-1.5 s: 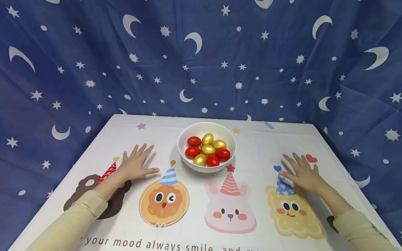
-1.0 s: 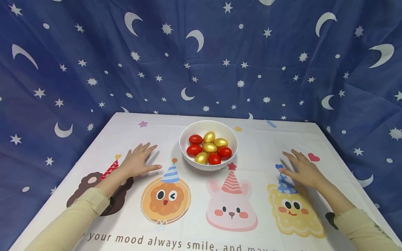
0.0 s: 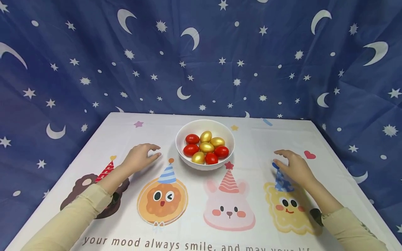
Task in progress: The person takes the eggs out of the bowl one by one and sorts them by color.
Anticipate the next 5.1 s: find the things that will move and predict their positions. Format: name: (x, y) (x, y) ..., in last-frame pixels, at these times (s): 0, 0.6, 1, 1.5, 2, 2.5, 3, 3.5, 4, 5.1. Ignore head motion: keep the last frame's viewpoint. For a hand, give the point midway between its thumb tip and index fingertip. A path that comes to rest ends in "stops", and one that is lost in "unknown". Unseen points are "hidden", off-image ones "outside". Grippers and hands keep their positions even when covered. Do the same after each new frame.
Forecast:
left hand: (160, 151) (162, 144) (168, 142) (172, 136) (178, 136) stops
right hand: (275, 158) (262, 152) (253, 149) (235, 146) (217, 144) (203, 138) (197, 134) (190, 140) (188, 147) (189, 148)

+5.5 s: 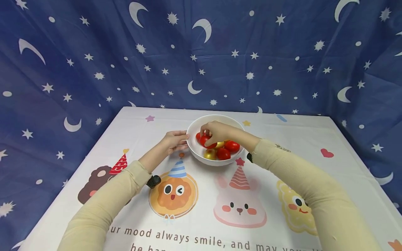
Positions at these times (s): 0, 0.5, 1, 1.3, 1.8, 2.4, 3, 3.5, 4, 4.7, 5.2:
red egg: (208, 142) (217, 142) (231, 140) (242, 139) (255, 139) (255, 140) (253, 144) stops
right hand: (203, 142) (212, 141) (228, 139) (238, 137) (250, 136) (251, 136) (247, 141) stops

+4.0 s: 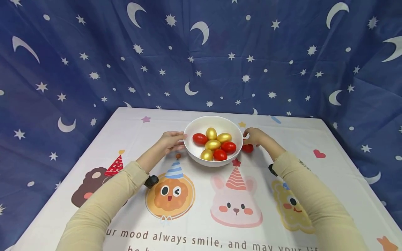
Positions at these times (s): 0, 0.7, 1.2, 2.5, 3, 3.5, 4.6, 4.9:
right hand: (242, 140) (243, 143) (242, 143) (243, 131) (232, 133) (222, 134) (200, 133) (197, 134)

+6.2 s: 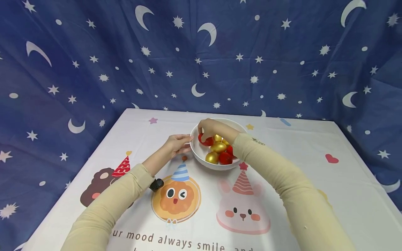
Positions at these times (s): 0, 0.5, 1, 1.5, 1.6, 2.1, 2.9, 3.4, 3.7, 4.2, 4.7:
red egg: (206, 139) (210, 138) (216, 135) (227, 134) (230, 134) (241, 134) (262, 139) (271, 142) (274, 144) (271, 147) (270, 150)
right hand: (202, 138) (205, 136) (211, 134) (221, 132) (224, 132) (236, 131) (256, 135) (265, 139) (267, 141) (265, 144) (264, 145)

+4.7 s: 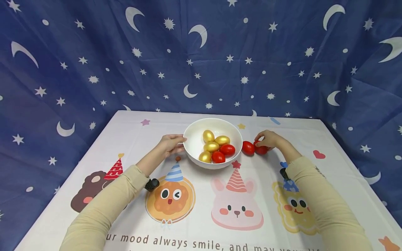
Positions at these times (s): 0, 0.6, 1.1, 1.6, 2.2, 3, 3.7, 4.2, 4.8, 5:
right hand: (255, 143) (255, 142) (256, 142) (258, 140) (255, 138) (248, 132) (234, 134) (222, 139) (217, 146) (218, 148)

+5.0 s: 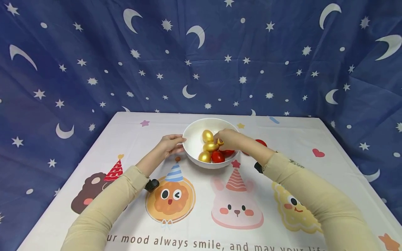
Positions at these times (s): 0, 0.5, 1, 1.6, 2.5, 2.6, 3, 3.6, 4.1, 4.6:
red egg: (227, 151) (227, 151) (228, 151) (228, 152) (228, 150) (228, 149) (227, 147) (231, 144) (251, 146) (264, 147)
right hand: (217, 147) (218, 148) (220, 149) (221, 153) (221, 153) (221, 152) (222, 149) (226, 147) (245, 148) (258, 147)

